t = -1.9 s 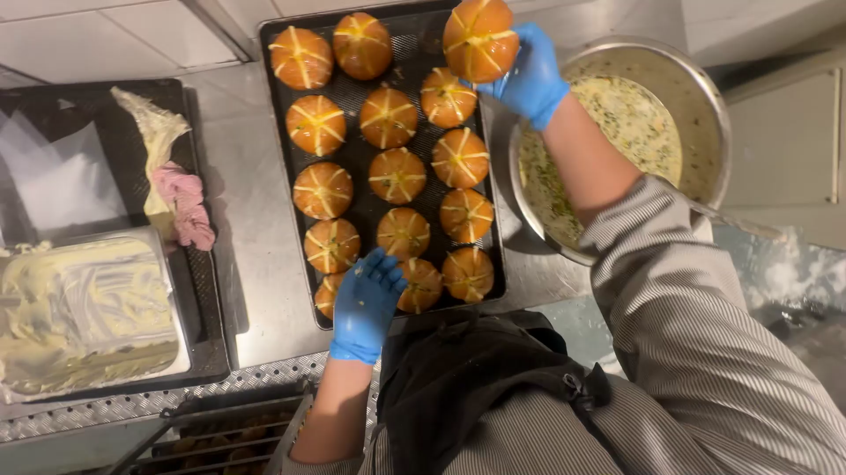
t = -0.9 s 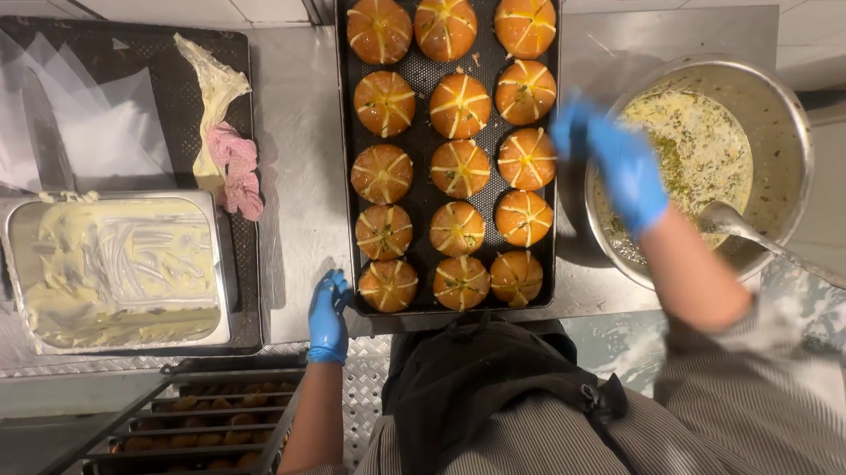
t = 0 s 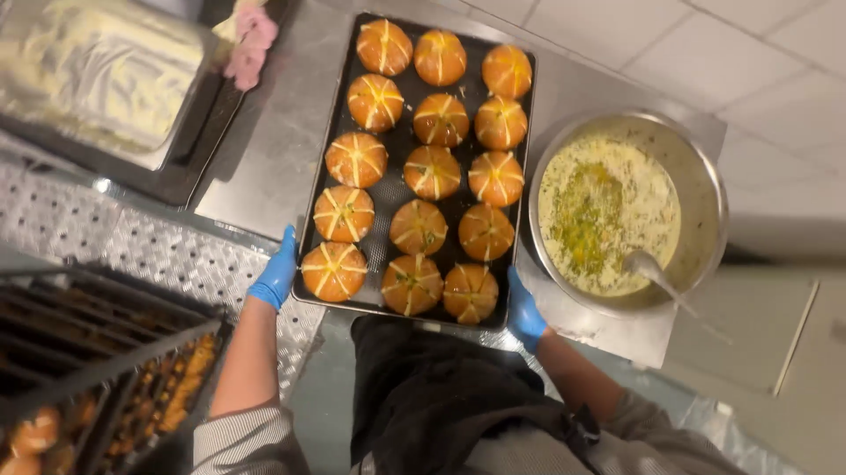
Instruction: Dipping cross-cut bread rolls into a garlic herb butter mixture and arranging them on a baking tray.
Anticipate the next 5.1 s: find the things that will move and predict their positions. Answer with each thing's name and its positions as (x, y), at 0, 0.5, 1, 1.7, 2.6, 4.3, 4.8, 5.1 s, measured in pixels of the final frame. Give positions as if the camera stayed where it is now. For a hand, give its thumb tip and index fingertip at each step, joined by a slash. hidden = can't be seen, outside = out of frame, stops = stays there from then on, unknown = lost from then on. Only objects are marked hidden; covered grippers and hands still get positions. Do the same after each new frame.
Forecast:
black baking tray of glazed rolls: (418, 172) (421, 223) (400, 263) outside outside outside hidden hidden
glazed cross-cut bread roll: (508, 71) (455, 104) (408, 127) outside hidden hidden hidden hidden
left hand: (291, 227)/(312, 234) (333, 330)/(356, 316) (303, 424)/(330, 393) outside unknown
right hand: (511, 267)/(497, 264) (534, 274)/(505, 280) (527, 312)/(499, 322) (174, 279)/(145, 300) outside unknown

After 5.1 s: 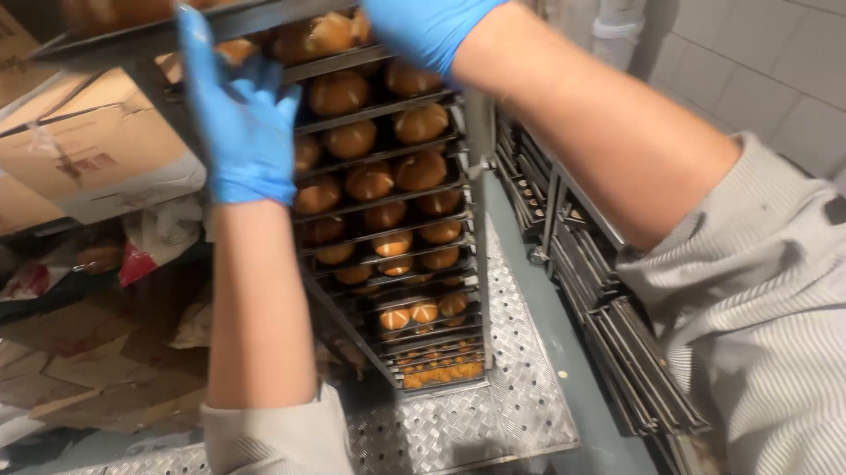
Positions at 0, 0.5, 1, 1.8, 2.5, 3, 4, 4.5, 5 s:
black baking tray of cross-cut rolls: (178, 18) (241, 49) (280, 189) (441, 293) outside outside outside outside outside
cross-cut bread roll: hidden hidden hidden (667, 101) outside outside outside outside outside
cross-cut bread roll: hidden hidden hidden (608, 205) outside outside outside outside outside
cross-cut bread roll: hidden hidden hidden (541, 319) outside outside outside outside outside
left hand: (188, 41)/(211, 39) (5, 121)/(94, 25) (144, 356)/(178, 294) (299, 399)/(320, 361) (564, 353)/(578, 341) (710, 329)/(723, 337) outside outside outside

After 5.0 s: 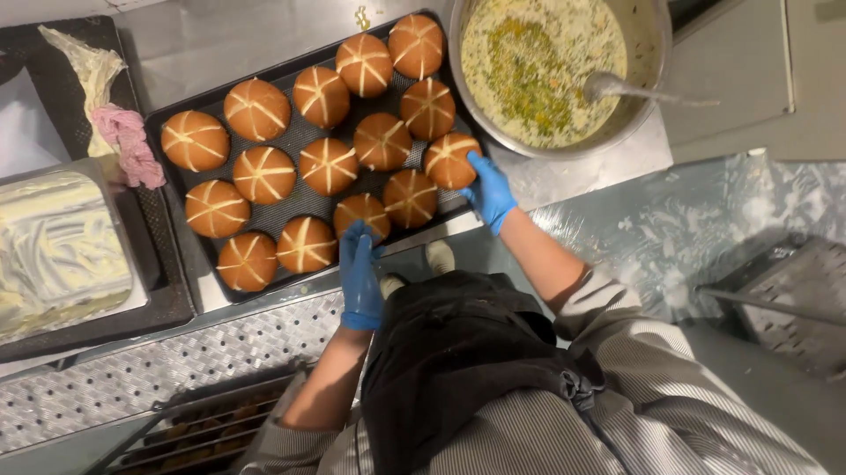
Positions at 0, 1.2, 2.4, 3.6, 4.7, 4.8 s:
cross-cut bread roll: (452, 161) (538, 102) (571, 78) (570, 88) (572, 105) (561, 103)
cross-cut bread roll: (410, 197) (410, 197) (395, 213) (400, 203) stops
left hand: (364, 238)/(360, 221) (413, 230)/(431, 218) (385, 238)/(391, 234) (387, 230)/(392, 227) (390, 224)/(388, 208) (391, 225)/(390, 208)
right hand: (472, 154)/(463, 149) (540, 126)/(538, 61) (572, 100)/(571, 47) (573, 97)/(579, 52) (609, 90)/(569, 69) (581, 96)/(557, 61)

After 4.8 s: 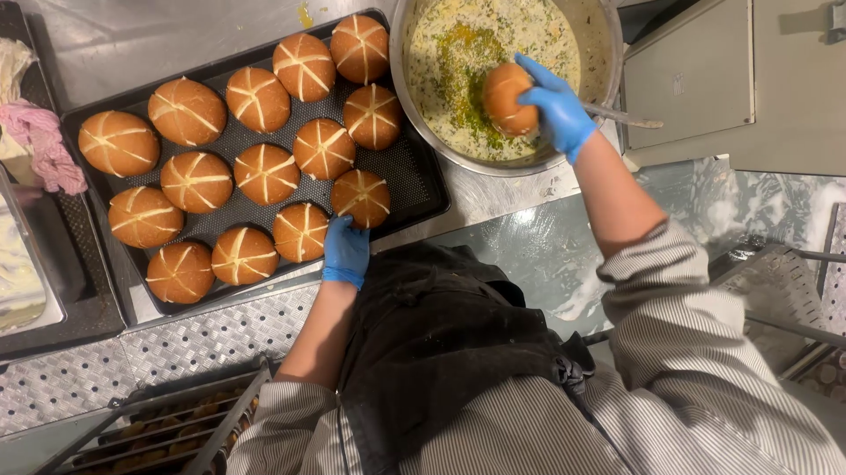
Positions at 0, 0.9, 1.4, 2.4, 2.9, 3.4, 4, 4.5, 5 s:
cross-cut bread roll: (510, 99) (470, 119) (482, 104) (520, 104) (536, 97) (535, 115) (388, 200) (408, 188) (408, 188)
cross-cut bread roll: (360, 198) (361, 206) (363, 205) (363, 201) (364, 201) (363, 202) (287, 243) (334, 233) (470, 205)
left hand: (348, 220)/(348, 203) (350, 226)/(349, 207) (352, 225)/(352, 206) (352, 221)/(351, 203) (354, 220)/(352, 199) (355, 224)/(350, 202) (279, 279)/(266, 245) (319, 266)/(310, 229) (435, 221)/(450, 188)
right hand: (528, 93)/(507, 57) (481, 141)/(464, 82) (495, 128)/(484, 77) (525, 124)/(526, 66) (556, 92)/(534, 81) (569, 113)/(529, 94) (413, 196)/(386, 197) (462, 204)/(441, 206) (508, 253)/(478, 161)

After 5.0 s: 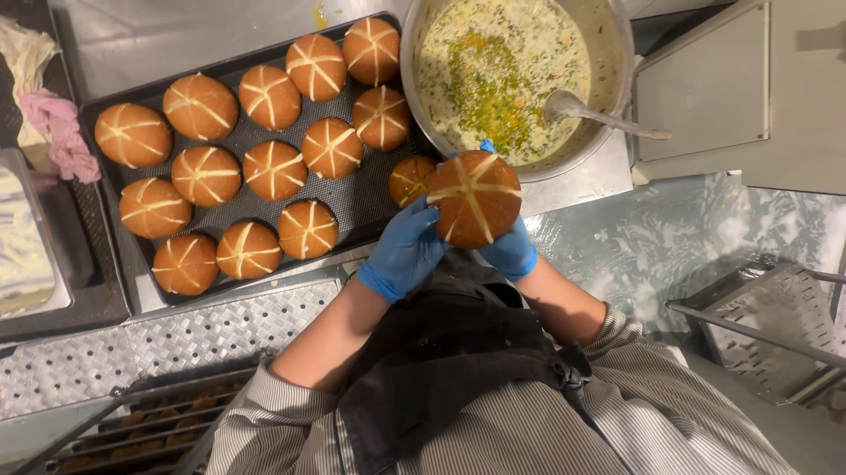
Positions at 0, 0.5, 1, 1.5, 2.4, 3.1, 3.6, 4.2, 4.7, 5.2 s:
cross-cut bread roll: (473, 198) (514, 102) (484, 99) (491, 102) (526, 83) (545, 73) (557, 74) (555, 77) (536, 113) (477, 185)
left hand: (437, 213)/(454, 182) (377, 210)/(402, 206) (327, 229)/(354, 219) (330, 228)/(356, 218) (334, 223)/(360, 215) (339, 222)/(364, 215) (340, 223)/(364, 215) (338, 222)/(364, 214) (322, 224)/(349, 216) (291, 232)/(319, 220)
right hand: (508, 245)/(484, 155) (512, 134)/(512, 62) (493, 124)/(473, 77) (484, 124)/(485, 78) (519, 97)/(530, 49) (535, 88)/(558, 38) (548, 92)/(571, 41) (549, 81)/(570, 49) (566, 128)/(537, 89) (512, 191)/(473, 149)

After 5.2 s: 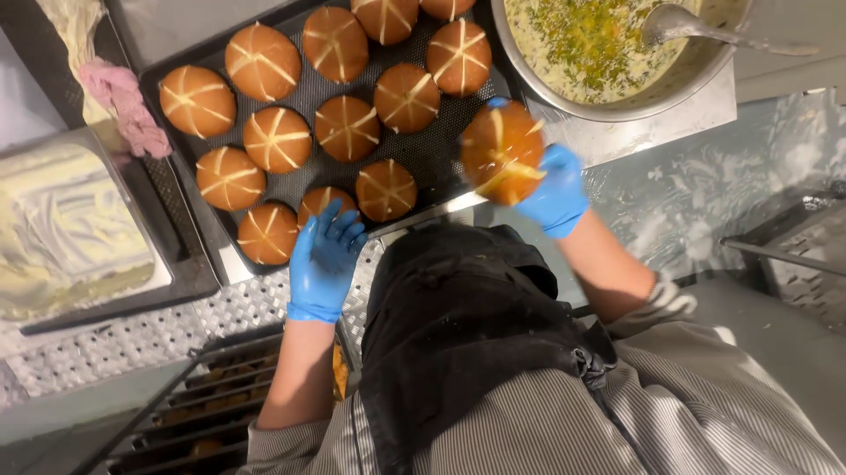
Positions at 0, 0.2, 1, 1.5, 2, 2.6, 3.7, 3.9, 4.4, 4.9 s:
cross-cut bread roll: (502, 153) (625, 43) (560, 57) (595, 37) (572, 83) outside (401, 179) (399, 165) stops
cross-cut bread roll: (386, 190) (386, 190) (386, 190) (386, 190) (386, 190) (386, 190) (386, 190) (307, 210) (327, 191) (361, 192)
left hand: (310, 218)/(337, 202) (316, 218)/(341, 202) (387, 194)/(412, 178) (381, 200)/(408, 181) (380, 202)/(406, 184) (368, 206)/(394, 188) (343, 232)/(340, 218) (343, 223)/(344, 213) (337, 192)/(343, 185) (322, 200)/(332, 180)
right hand: (542, 157)/(496, 111) (649, 47)/(634, 6) (566, 77)/(559, 17) (619, 27)/(596, 2) (579, 78)/(549, 58) outside (400, 209)/(406, 181) (416, 168)/(400, 152) (451, 187)/(430, 184) (470, 214)/(450, 212)

